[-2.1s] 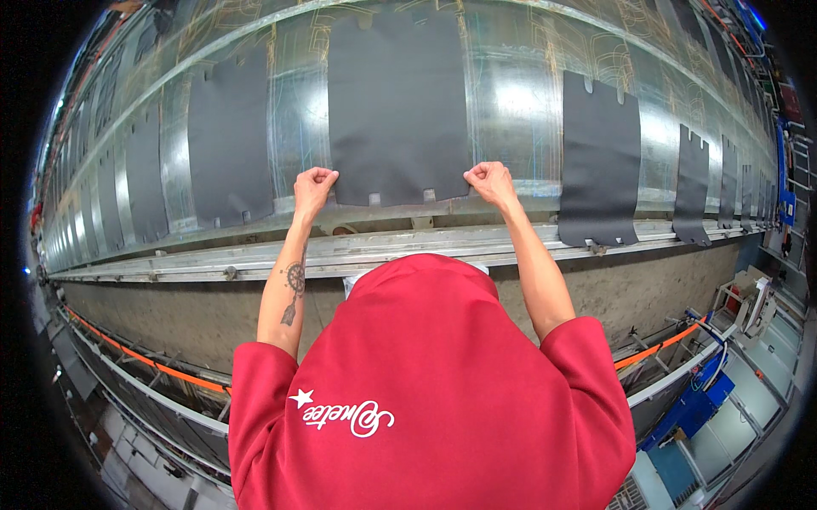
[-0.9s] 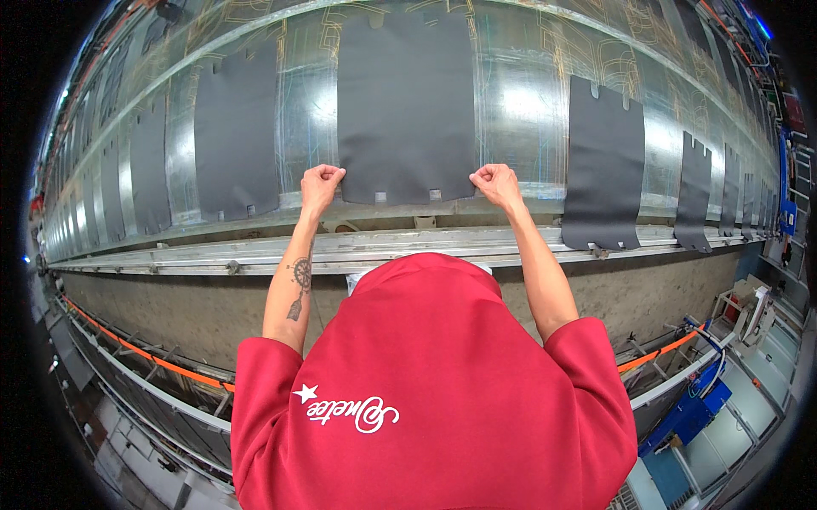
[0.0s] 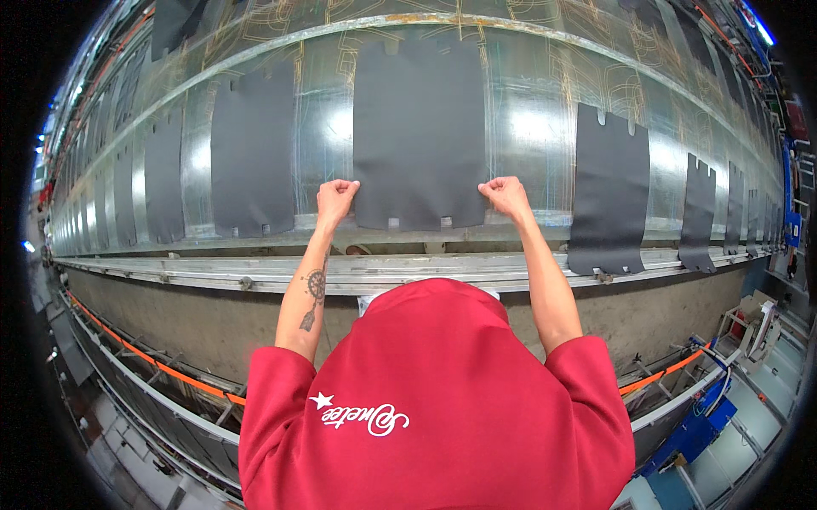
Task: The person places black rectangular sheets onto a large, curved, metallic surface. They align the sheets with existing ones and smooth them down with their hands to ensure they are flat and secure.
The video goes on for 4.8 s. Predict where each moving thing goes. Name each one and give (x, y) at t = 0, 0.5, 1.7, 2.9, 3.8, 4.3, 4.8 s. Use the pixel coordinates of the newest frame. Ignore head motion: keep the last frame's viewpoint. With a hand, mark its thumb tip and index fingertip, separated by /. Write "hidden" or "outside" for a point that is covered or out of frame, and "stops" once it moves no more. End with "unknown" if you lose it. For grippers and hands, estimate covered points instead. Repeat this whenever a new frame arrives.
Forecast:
left hand: (356, 180)/(350, 186) (351, 142)/(346, 146) (348, 138)/(344, 141) (353, 138)/(347, 141) stops
right hand: (480, 184)/(487, 190) (481, 136)/(480, 143) (476, 133)/(477, 136) (481, 131)/(484, 135) (482, 130)/(485, 136) (481, 131)/(484, 135) (447, 130)/(457, 127)

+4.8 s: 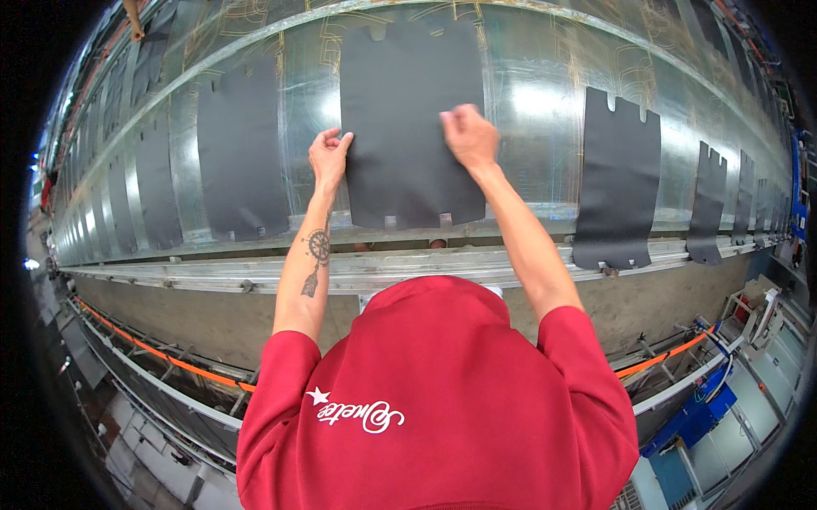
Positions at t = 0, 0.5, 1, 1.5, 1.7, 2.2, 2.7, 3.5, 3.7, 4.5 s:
black notched rectangular sheet: (620, 178) (620, 178) (620, 178) (620, 178) (620, 178) (610, 180) (685, 104) (607, 116) (605, 120) (607, 128)
left hand: (347, 136)/(336, 132) (347, 253)/(320, 236) (355, 249)/(320, 231) (353, 244)/(321, 226) (348, 237)/(326, 225) (565, 232)/(549, 236) (678, 89)/(674, 101) (553, 154)/(541, 143) (551, 162)/(539, 154) (551, 170)/(542, 167)
right hand: (446, 121)/(457, 117) (392, 212)/(379, 172) (387, 205)/(371, 172) (429, 254)/(424, 218) (470, 238)/(472, 211) (629, 238)/(636, 239) (742, 121)/(735, 122) (638, 170)/(634, 171) (634, 177)/(632, 179) (636, 182)/(634, 184)

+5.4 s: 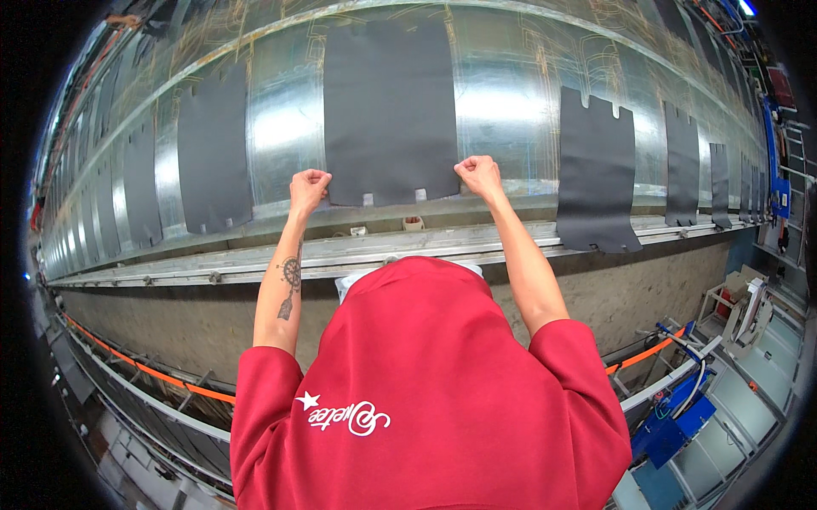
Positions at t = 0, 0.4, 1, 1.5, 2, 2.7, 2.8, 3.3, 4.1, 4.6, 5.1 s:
left hand: (329, 175)/(326, 177) (330, 178)/(326, 181) (332, 178)/(328, 181) (331, 177)/(326, 180) (332, 178)/(326, 182) (327, 128)/(323, 137) (327, 123)/(323, 131) stops
right hand: (457, 166)/(462, 167) (458, 167)/(463, 169) (459, 167)/(465, 169) (459, 168)/(464, 169) (458, 168)/(463, 169) (456, 110)/(461, 119) (454, 104)/(460, 112) (453, 100)/(457, 105) stops

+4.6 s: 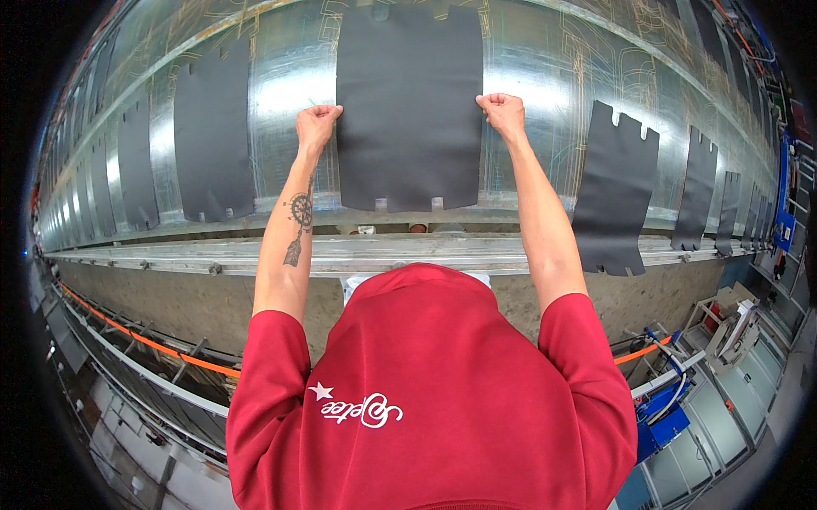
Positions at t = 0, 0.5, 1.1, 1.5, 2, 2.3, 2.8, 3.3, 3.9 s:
left hand: (340, 108)/(333, 112) (340, 109)/(333, 112) (338, 109)/(333, 110) (338, 109)/(333, 110) (338, 109)/(333, 110) (336, 110)/(332, 111) (339, 109)/(333, 112) (330, 203)/(319, 195) (348, 235)/(320, 219)
right hand: (478, 97)/(481, 103) (478, 96)/(481, 103) (479, 98)/(482, 103) (479, 98)/(482, 103) (478, 97)/(481, 103) (478, 98)/(481, 103) (478, 98)/(482, 104) (384, 216)/(378, 170) (353, 216)/(340, 176)

